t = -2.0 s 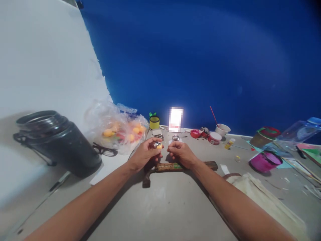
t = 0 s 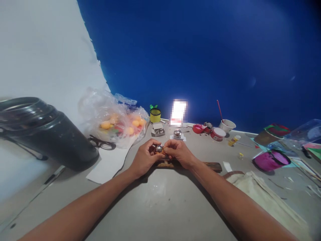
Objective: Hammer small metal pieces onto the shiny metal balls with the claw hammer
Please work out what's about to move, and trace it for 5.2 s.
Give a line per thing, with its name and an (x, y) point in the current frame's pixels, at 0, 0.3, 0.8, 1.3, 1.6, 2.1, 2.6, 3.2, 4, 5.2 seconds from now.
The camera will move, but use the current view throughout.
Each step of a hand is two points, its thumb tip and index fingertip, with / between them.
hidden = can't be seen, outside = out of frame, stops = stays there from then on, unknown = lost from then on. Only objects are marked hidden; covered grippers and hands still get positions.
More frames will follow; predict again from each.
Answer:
claw hammer with wooden handle: (174, 166) (174, 166) (174, 166) (167, 166) (169, 163) (180, 144) (172, 156) (173, 166) (178, 167) (178, 167)
yellow ball with shiny metal studs: (160, 149) (159, 149) (159, 148) (154, 143) (147, 138) (150, 143) (144, 140) (147, 140) (150, 142) (153, 141)
left hand: (166, 156)/(161, 148) (166, 156)/(161, 147) (165, 155)/(162, 146) (159, 150)/(156, 140) (151, 144)/(148, 133) (156, 149)/(157, 140) (149, 143)/(148, 135) (151, 145)/(149, 134) (155, 146)/(153, 138) (156, 145)/(156, 137)
right hand: (162, 149)/(166, 151) (162, 150)/(165, 150) (160, 150)/(167, 153) (162, 168)/(165, 161) (169, 166)/(167, 163) (179, 143)/(177, 146) (171, 161)/(168, 157) (164, 168)/(164, 165) (157, 131)/(156, 128) (163, 142)/(158, 140)

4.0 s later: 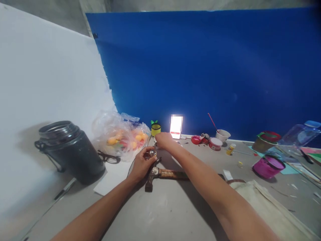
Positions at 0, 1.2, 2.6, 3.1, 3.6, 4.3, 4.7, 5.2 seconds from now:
yellow ball with shiny metal studs: (152, 153) (155, 152) (152, 160) (154, 158) (155, 158) (158, 156) stops
left hand: (157, 157)/(155, 150) (158, 155)/(157, 148) (158, 159)/(159, 162) (158, 162)/(159, 151) (159, 163)/(159, 154) (161, 161)/(162, 151) stops
right hand: (159, 143)/(158, 141) (163, 153)/(159, 151) (158, 160)/(159, 159) (162, 156)/(164, 156) (162, 159)/(164, 160) (164, 156)/(167, 157) stops

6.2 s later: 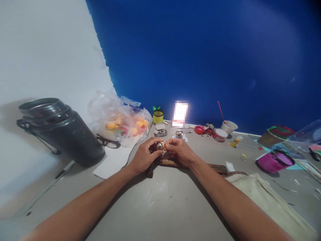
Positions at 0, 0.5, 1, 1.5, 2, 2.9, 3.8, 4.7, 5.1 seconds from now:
claw hammer with wooden handle: (179, 165) (179, 165) (179, 165) (177, 163) (185, 142) (177, 153) (178, 163) stops
yellow ball with shiny metal studs: (160, 145) (159, 146) (160, 144) (149, 139) (152, 142) (146, 138) (147, 137) (150, 135) (155, 137)
left hand: (162, 151)/(164, 142) (161, 151)/(163, 143) (162, 149)/(162, 142) (154, 142)/(152, 133) (157, 147)/(158, 141) (150, 143)/(150, 134) (153, 142)/(150, 131) (154, 140)/(152, 131) (156, 140)/(156, 134)
right hand: (165, 146)/(167, 148) (162, 146)/(165, 148) (163, 144)/(164, 146) (167, 162)/(167, 159) (174, 137)/(174, 137) (171, 153)/(169, 149) (168, 134)/(167, 135) unknown

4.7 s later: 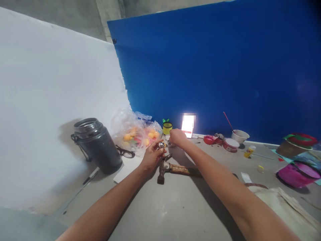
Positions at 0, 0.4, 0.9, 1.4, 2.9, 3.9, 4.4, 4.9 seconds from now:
claw hammer with wooden handle: (189, 172) (189, 172) (189, 172) (189, 172) (189, 172) (192, 150) (194, 149) (191, 153)
yellow ball with shiny metal studs: (161, 145) (166, 147) (168, 149) (169, 151) (169, 152) (162, 148) (164, 149) (160, 147)
left hand: (165, 150)/(163, 141) (167, 149)/(167, 144) (170, 152)/(168, 147) (172, 154)/(169, 148) (174, 156)/(169, 150) (168, 152)/(165, 147) (168, 154)/(166, 149) (165, 152)/(162, 144)

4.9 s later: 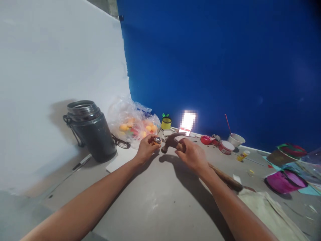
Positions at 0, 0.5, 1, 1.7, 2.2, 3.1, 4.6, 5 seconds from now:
claw hammer with wooden handle: (188, 150) (184, 167) stops
yellow ball with shiny metal studs: (157, 141) (157, 138) (158, 139) (158, 139) (158, 140) (166, 146) (166, 148) (164, 145)
left hand: (162, 146)/(159, 138) (160, 142)/(160, 135) (162, 142)/(162, 137) (161, 141)/(161, 138) (161, 142)/(161, 138) (170, 152)/(169, 143) (171, 155)/(168, 146) (168, 149)/(166, 142)
right hand: (178, 151)/(179, 147) (167, 165)/(170, 166) (173, 137)/(172, 138) (166, 136)/(166, 134) (168, 136)/(166, 135) (172, 149)/(173, 149) (168, 150)/(171, 151) (169, 151)/(172, 152)

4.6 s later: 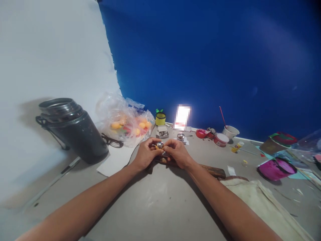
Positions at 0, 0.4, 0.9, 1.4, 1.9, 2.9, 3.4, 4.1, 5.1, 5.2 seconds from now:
claw hammer with wooden handle: (178, 164) (178, 164) (181, 144) (183, 143) (184, 146) (176, 167) stops
yellow ball with shiny metal studs: (160, 145) (157, 142) (150, 139) (153, 142) (153, 140) (148, 136) (149, 136) (150, 137) (159, 143) (159, 144)
left hand: (164, 152)/(161, 143) (162, 147)/(159, 138) (154, 143)/(153, 135) (158, 148)/(159, 141) (157, 147)/(157, 139) (153, 139)/(150, 133) (153, 138)/(150, 133) (154, 140)/(151, 134) (163, 150)/(162, 138) (163, 151)/(162, 139)
right hand: (161, 147)/(165, 148) (162, 148)/(166, 148) (171, 148)/(171, 148) (171, 141)/(173, 142) (172, 145)/(172, 139) (165, 134)/(165, 134) (162, 132)/(161, 131) (162, 130)/(162, 129) (165, 144)/(166, 144) (165, 145)/(167, 144)

